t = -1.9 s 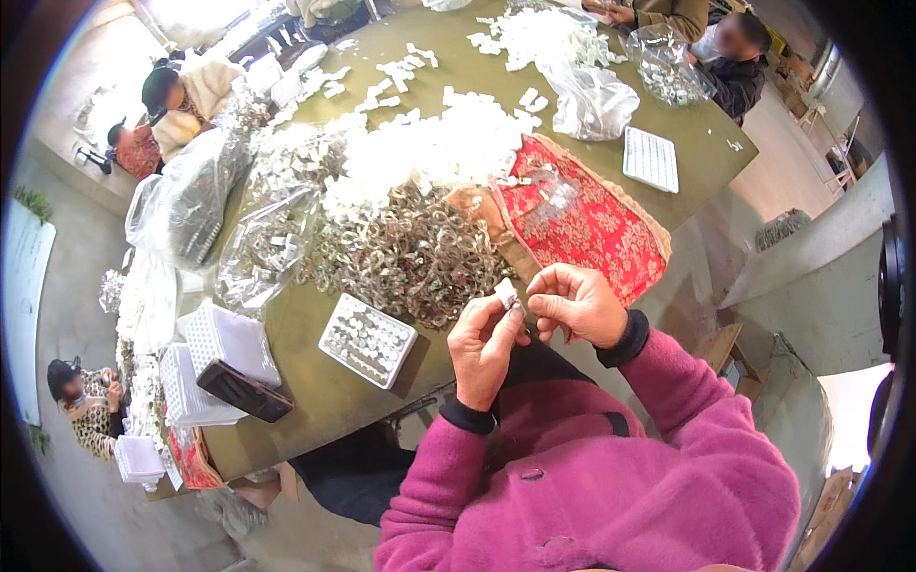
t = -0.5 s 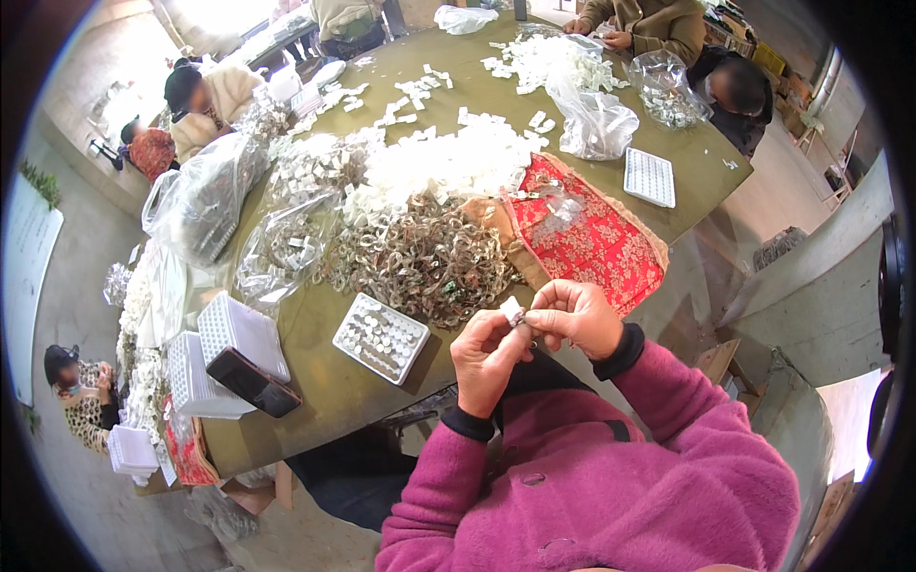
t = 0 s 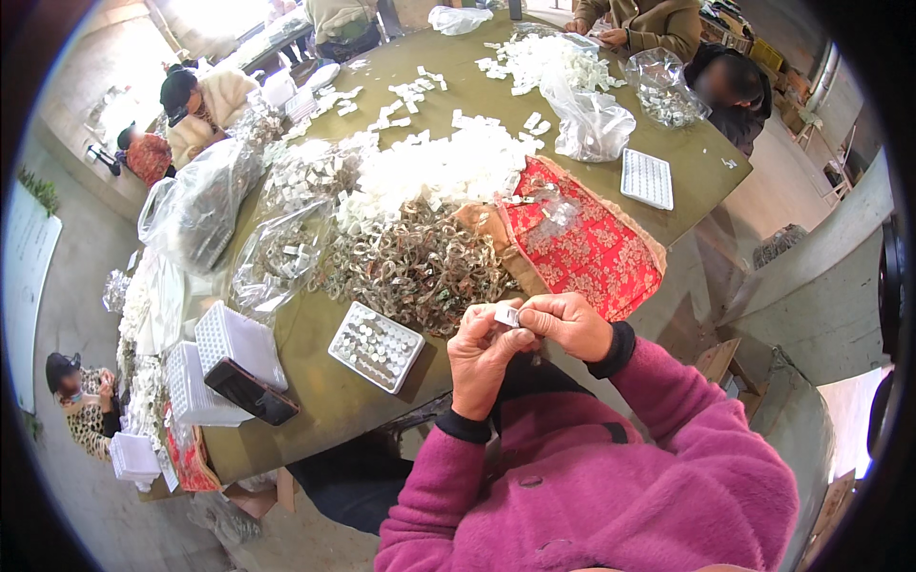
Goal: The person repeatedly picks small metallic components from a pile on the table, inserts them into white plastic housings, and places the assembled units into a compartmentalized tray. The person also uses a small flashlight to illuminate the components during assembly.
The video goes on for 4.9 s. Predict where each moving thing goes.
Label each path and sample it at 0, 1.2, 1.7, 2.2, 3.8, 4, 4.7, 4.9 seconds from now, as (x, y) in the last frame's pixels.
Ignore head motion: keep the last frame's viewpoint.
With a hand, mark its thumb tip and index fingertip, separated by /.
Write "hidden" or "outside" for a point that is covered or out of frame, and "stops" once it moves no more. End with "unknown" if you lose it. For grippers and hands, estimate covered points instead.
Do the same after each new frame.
coiled LED wire string: (535, 355) hidden hidden hidden (520, 355) (516, 355) (499, 366) (501, 371)
left hand: (520, 325)/(513, 301) (497, 336)/(500, 318) (524, 339)/(517, 319) (516, 326)/(512, 306) (507, 315)/(510, 294) (506, 312)/(509, 294) (505, 320)/(511, 309) (487, 326)/(494, 306)
right hand: (523, 314)/(517, 331) (515, 320)/(520, 336) (517, 326)/(528, 336) (539, 310)/(536, 315) (538, 299)/(536, 289) (532, 305)/(532, 297) (524, 318)/(524, 315) (518, 314)/(511, 307)

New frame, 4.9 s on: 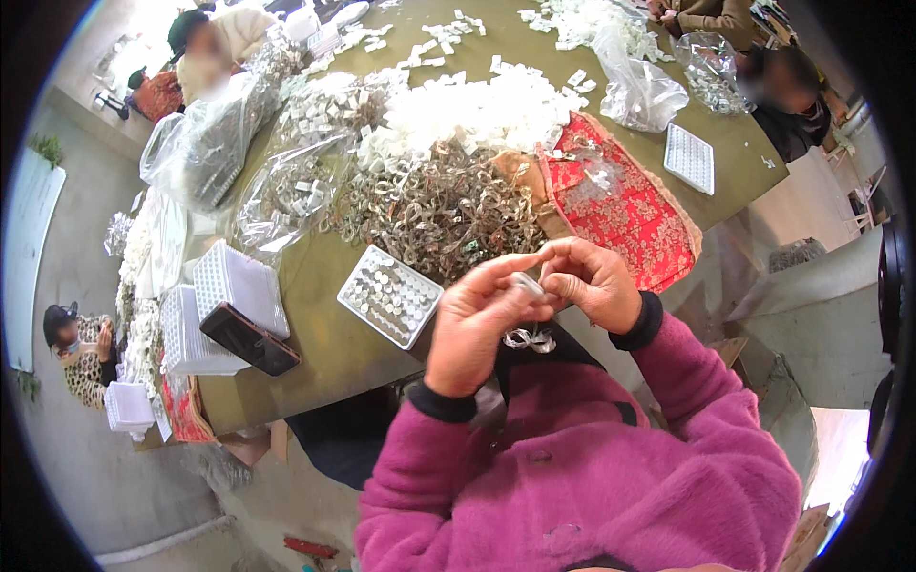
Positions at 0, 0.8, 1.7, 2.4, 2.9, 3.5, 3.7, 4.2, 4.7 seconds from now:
white tray of button batteries: (389, 296) (407, 299) (445, 272) stops
coiled LED wire string: hidden hidden (524, 238) (532, 243) (520, 268) (544, 264) (527, 269) (528, 261) (521, 258)
left hand: (521, 287)/(529, 266) (395, 353)/(351, 284) (438, 320)/(390, 278) (531, 249)/(526, 220) (513, 251)/(502, 242) (521, 274)/(519, 259) (509, 267)/(510, 257) (517, 275)/(520, 257) (420, 148)/(425, 136)
right hand: (552, 278)/(545, 269) (491, 307)/(480, 289) (534, 236)/(536, 233) (540, 248)/(539, 228) (525, 261)/(519, 235) (541, 265)/(534, 257) (543, 268)/(539, 263) (528, 273)/(518, 257) (533, 269)/(529, 252)

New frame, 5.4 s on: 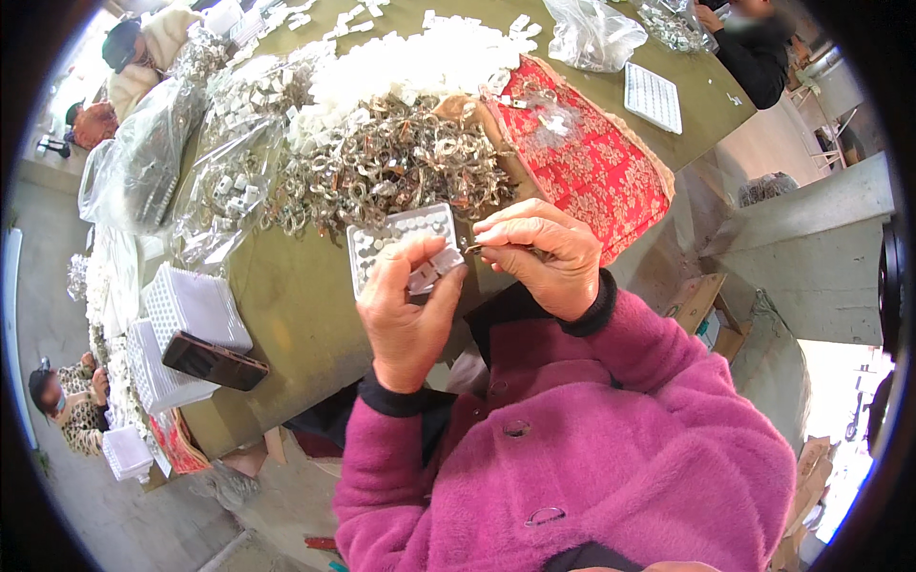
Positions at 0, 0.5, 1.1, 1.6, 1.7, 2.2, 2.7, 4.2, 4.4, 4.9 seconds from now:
small white plastic housing: (435, 269) (445, 297) (447, 298) (444, 295) (443, 298) (465, 309) (446, 303) (423, 281) (420, 285) (428, 290)
coiled LED wire string: (475, 249) (467, 289) (466, 289) (465, 291) (466, 294) (526, 291) hidden (464, 307) stops
left hand: (457, 266)/(439, 244) (469, 304)/(450, 276) (470, 304)/(451, 272) (463, 301)/(447, 269) (462, 301)/(446, 271) (465, 303)/(459, 283) (451, 310)/(455, 288) (441, 294)/(440, 275) (437, 293)/(435, 277) (443, 301)/(443, 281)
right hand: (492, 250)/(485, 241) (479, 293)/(474, 282) (480, 299)/(473, 288) (485, 293)/(478, 283) (485, 295)/(479, 283) (487, 293)/(486, 278) (484, 291)/(483, 294) (447, 279)/(445, 267) stops

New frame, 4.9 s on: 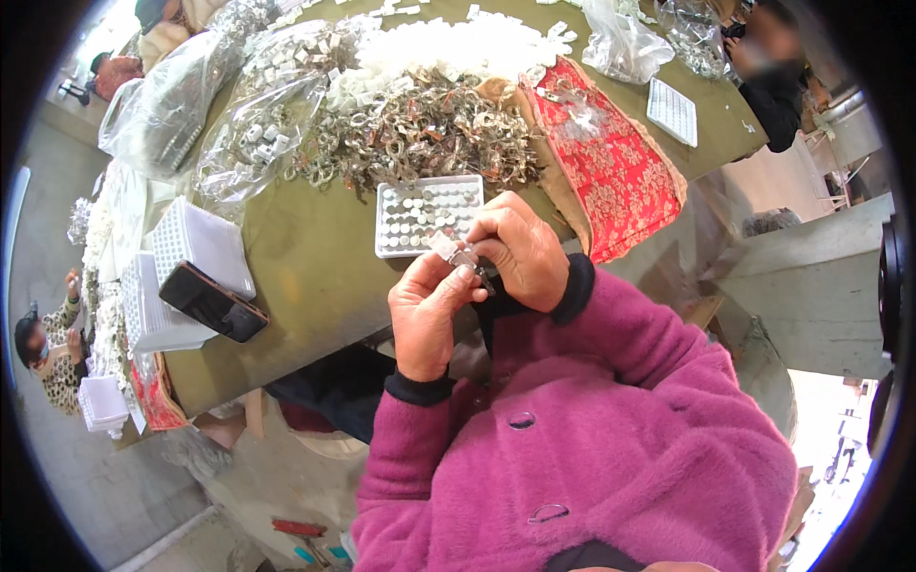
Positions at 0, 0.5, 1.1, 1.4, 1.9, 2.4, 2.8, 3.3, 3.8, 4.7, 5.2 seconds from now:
small white plastic housing: (451, 250) (460, 255) (497, 229) (490, 237) (508, 233) (513, 248) (520, 241) (541, 241) (544, 238) (555, 231) (524, 228)
coiled LED wire string: (485, 277) (493, 274) (517, 260) (532, 276) (522, 251) (541, 270) hidden hidden hidden (579, 262) (514, 277)
left hand: (464, 264)/(465, 246) (475, 267)/(475, 244) (512, 256)/(510, 233) (498, 249)/(506, 233) (513, 259)/(516, 235) (523, 271)/(520, 246) (521, 253)/(512, 218) (536, 257)/(534, 229) (545, 249)/(547, 222) (551, 236)/(536, 215) (512, 231)/(510, 210)
right hand: (476, 244)/(474, 234) (493, 250)/(494, 240) (516, 245)/(512, 230) (532, 238)/(528, 220) (537, 257)/(533, 241) (534, 249)/(518, 252) (538, 246)/(536, 268) (554, 237)/(554, 253) (561, 244)/(557, 253) (600, 160)/(594, 151) (554, 222)/(556, 212)

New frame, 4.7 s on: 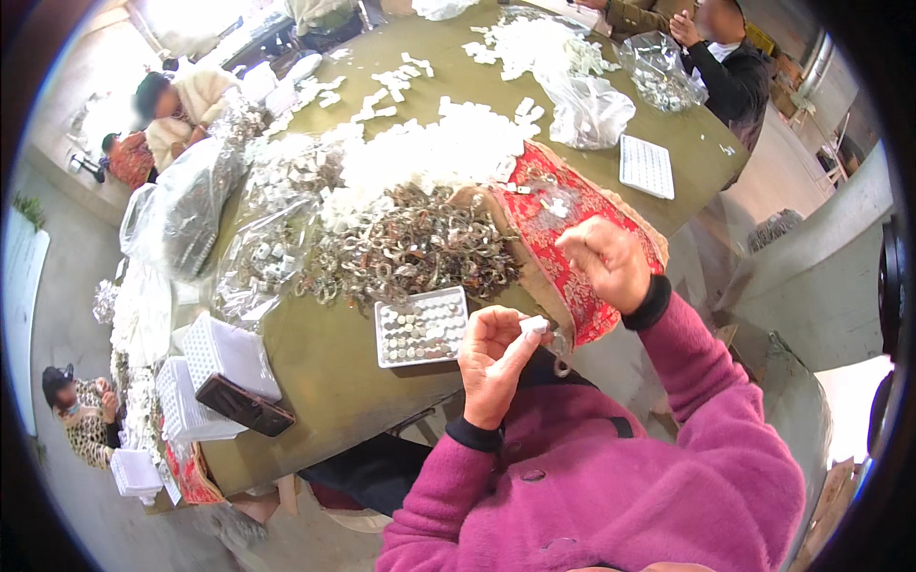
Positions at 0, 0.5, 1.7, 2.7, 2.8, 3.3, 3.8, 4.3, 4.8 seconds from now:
small white plastic housing: (534, 327) (501, 334) (516, 349) hidden hidden hidden hidden hidden hidden
coiled LED wire string: (560, 352) (497, 378) (495, 399) hidden hidden hidden hidden hidden hidden
left hand: (531, 332)/(515, 316) (491, 338)/(489, 318) (504, 346)/(512, 324) (341, 286)/(335, 268) (354, 294)/(347, 279) (313, 259)/(307, 259) (336, 215)/(331, 216) (357, 201)/(352, 195) (437, 213)/(431, 207)
right hand: (571, 249)/(563, 242) (527, 325)/(527, 316) (524, 342)/(521, 331) (525, 304)/(527, 301) (524, 307)/(526, 302) (521, 306)/(525, 300) (517, 305)/(521, 300) (513, 308)/(513, 302) (471, 237)/(472, 204)

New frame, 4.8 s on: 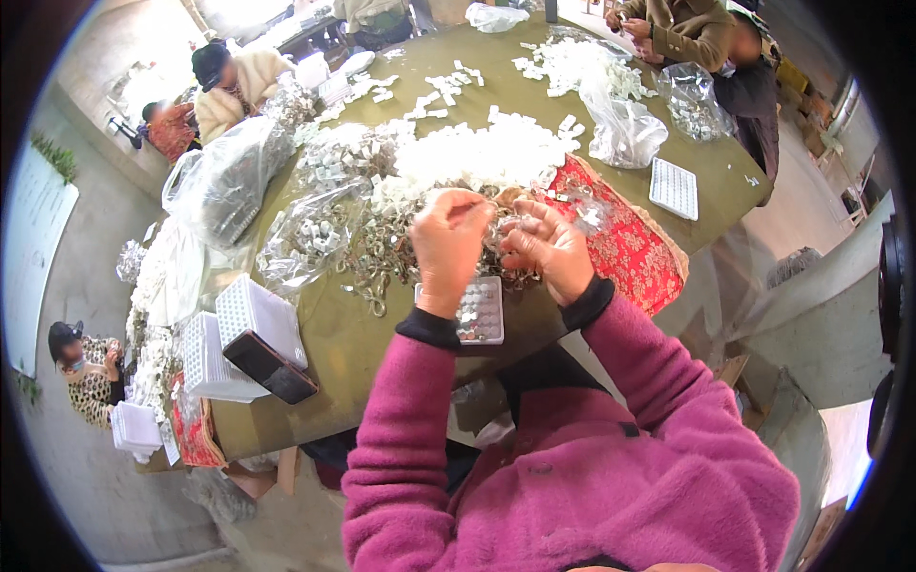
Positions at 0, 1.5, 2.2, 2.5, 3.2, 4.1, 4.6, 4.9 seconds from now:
coiled LED wire string: (499, 229) (524, 246) (544, 293) (541, 300) (562, 282) (569, 276) (530, 345) (524, 355)
left hand: (485, 207)/(479, 201) (505, 252)/(490, 232) (522, 301)/(526, 291) (532, 304)/(534, 290) (499, 182)/(501, 179) (502, 232)/(508, 209) (522, 361)/(516, 337) (524, 362)/(514, 341)
right hand: (513, 232)/(516, 204) (528, 242)/(530, 234) (550, 299)/(547, 290) (547, 309)/(535, 294) (573, 289)/(573, 282) (575, 277)/(577, 276) (537, 345)/(540, 336) (530, 351)/(531, 341)

